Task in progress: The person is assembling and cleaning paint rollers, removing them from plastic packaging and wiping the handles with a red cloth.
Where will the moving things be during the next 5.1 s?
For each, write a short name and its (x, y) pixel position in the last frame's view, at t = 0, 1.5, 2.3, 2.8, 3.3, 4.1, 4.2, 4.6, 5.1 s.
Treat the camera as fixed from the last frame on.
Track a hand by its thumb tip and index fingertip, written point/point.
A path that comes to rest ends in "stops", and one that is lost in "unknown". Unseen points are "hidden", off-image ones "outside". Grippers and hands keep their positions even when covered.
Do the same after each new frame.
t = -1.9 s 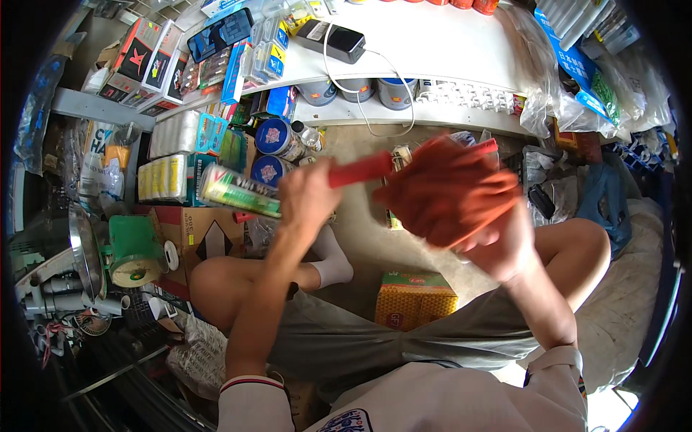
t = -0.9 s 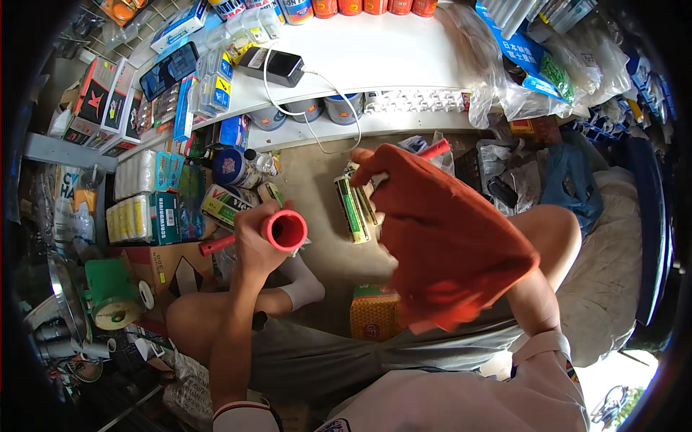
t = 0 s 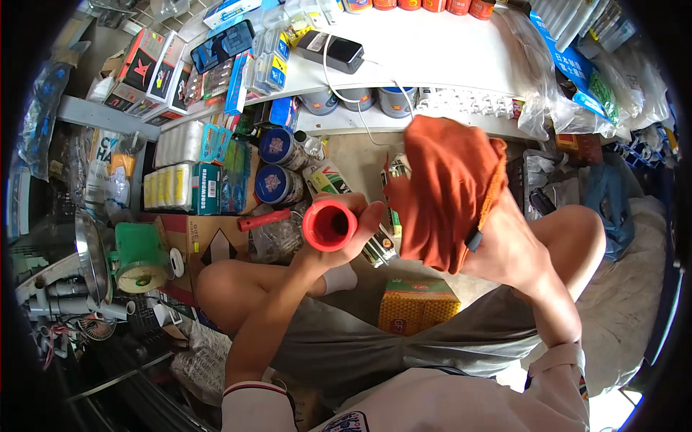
paint roller with red handle: (333, 221) (368, 190) (349, 162) (328, 176) (393, 163) (444, 156) (443, 154) (448, 153) (403, 139)
red-orange cloth: (449, 192) (495, 126) (482, 115) (452, 142) (464, 126) (459, 122) (453, 123) (472, 113) (434, 135)
left hand: (379, 209)/(356, 228) (429, 160)/(425, 186) (407, 140)/(403, 133) (399, 158)/(408, 127) (424, 147)/(425, 165) (441, 162)/(453, 167) (440, 166)/(451, 168) (443, 159)/(458, 152) (404, 150)/(398, 160)
right hand: (423, 242)/(423, 171) (488, 80)/(489, 76) (512, 59)/(486, 68) (490, 93)/(446, 94) (466, 87)/(437, 89) (434, 90)/(438, 94) (425, 92)/(430, 94) (454, 77)/(453, 77) (425, 149)/(398, 109)

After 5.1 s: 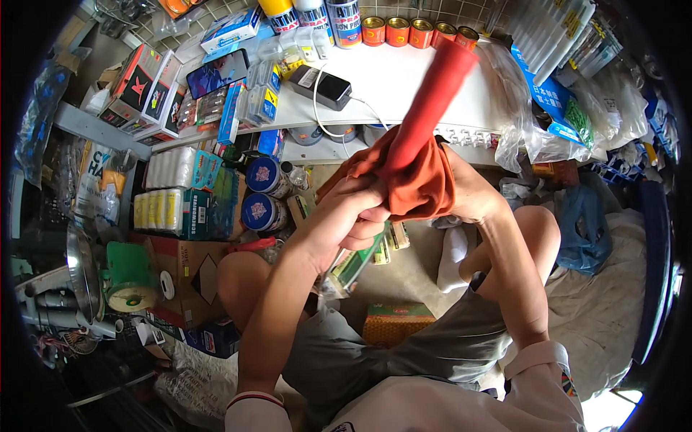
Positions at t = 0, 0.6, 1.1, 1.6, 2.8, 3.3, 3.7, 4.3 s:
paint roller with red handle: (384, 184) (377, 181) (375, 174) (395, 189) (328, 166) (339, 114) (275, 124) (323, 98)
red-orange cloth: (411, 181) (419, 166) (411, 165) (424, 155) (411, 208) (375, 203) (405, 181) (461, 153)
left hand: (384, 192)/(379, 201) (383, 177)/(386, 202) (376, 172)/(380, 205) (390, 188)/(390, 214) (323, 171)/(329, 157) (367, 150)/(366, 152) (327, 129)/(348, 132) (356, 157)/(370, 159)
right hand: (403, 194)/(381, 157) (403, 175)/(388, 152) (395, 166)/(380, 149) (402, 157)/(396, 133) (403, 205)/(409, 198) (369, 202)/(367, 177) (410, 175)/(405, 157) (459, 136)/(445, 123)

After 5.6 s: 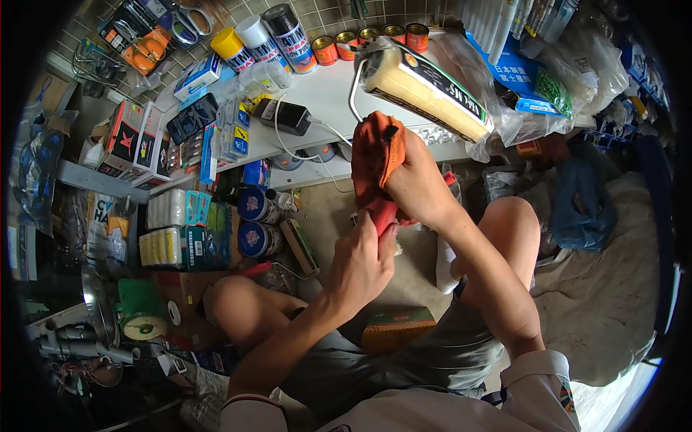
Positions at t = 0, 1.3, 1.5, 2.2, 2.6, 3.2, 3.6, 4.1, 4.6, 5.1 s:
paint roller with red handle: (365, 124) (381, 140) (375, 145) (403, 140) (406, 133) (391, 128) (389, 130) (390, 125) (442, 143) (388, 134)
red-orange cloth: (376, 160) (366, 184) (351, 200) (383, 141) (416, 130) (414, 156) (390, 173) (383, 169) (420, 184) (395, 180)
left hand: (395, 228)/(376, 215) (384, 241)/(385, 254) (383, 240)/(378, 233) (399, 223)/(378, 220) (385, 201)/(365, 193) (373, 193)/(351, 165) (378, 197)/(370, 166) (390, 199)/(374, 164) (403, 259)/(408, 247) (395, 228)/(394, 232)
right hand: (371, 148)/(369, 153) (387, 131)/(362, 142) (371, 164)/(363, 165) (401, 108)/(386, 136) (434, 81)/(403, 113) (408, 140)/(381, 169) (381, 192)/(372, 173) (386, 181)/(376, 163) (427, 109)/(400, 113) (391, 133)/(376, 151)

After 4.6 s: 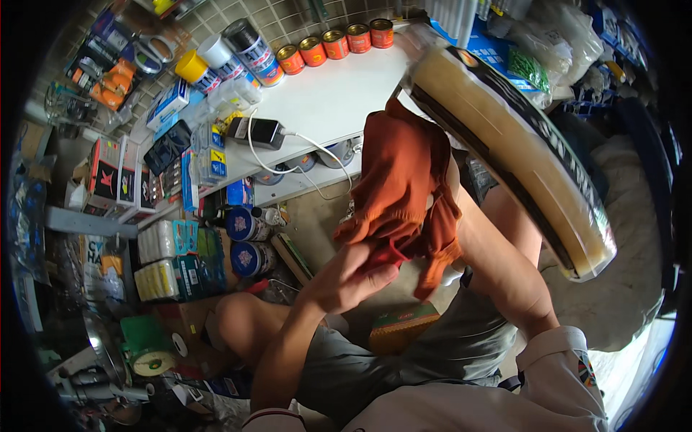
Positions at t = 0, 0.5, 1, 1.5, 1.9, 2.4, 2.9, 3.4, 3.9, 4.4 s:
paint roller with red handle: (416, 140) (361, 139) (355, 138) (349, 158) (343, 148) (257, 149) (240, 145) (283, 143) (350, 183) (360, 187)
red-orange cloth: (400, 186) (373, 184) (372, 168) (380, 187) (376, 176) (386, 164) (367, 178) (485, 92) (408, 162) (422, 161)
left hand: (393, 263)/(397, 250) (381, 233)/(381, 236) (381, 227)/(385, 237) (361, 228)/(367, 234) (368, 218)/(370, 215) (274, 190)/(295, 201) (264, 195)/(280, 200) (303, 193)/(302, 205) (328, 219)/(311, 212) (319, 221)/(300, 208)
right hand: (397, 107)/(369, 115) (364, 137)/(351, 158) (356, 165)/(349, 164) (374, 209)/(356, 188) (366, 182)/(363, 173) (447, 118)/(384, 119) (428, 127)/(359, 133) (473, 93)/(483, 71) (386, 164)/(398, 124) (411, 154)/(394, 131)

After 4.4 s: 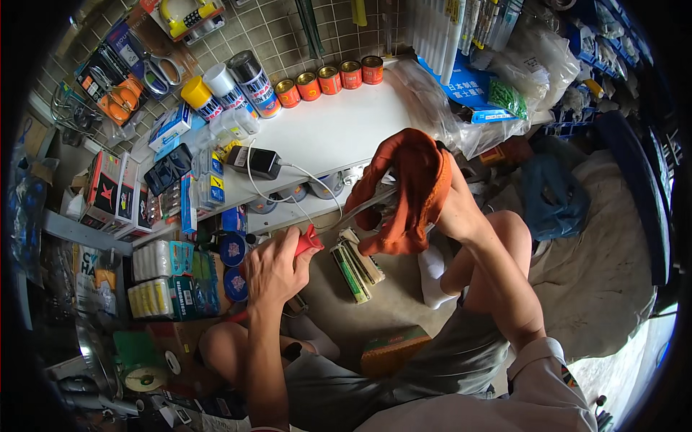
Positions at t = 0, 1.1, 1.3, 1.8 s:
paint roller with red handle: (351, 214) (349, 207) (313, 187) (334, 200)
red-orange cloth: (405, 189) (406, 172) (405, 169) (401, 173)
left hand: (313, 246)/(296, 234) (301, 239)/(286, 233) (287, 235)/(273, 227) (286, 234)/(269, 221)
right hand: (396, 183)/(382, 164) (404, 159)/(400, 138) (402, 173)/(391, 137) (374, 201)/(381, 151)

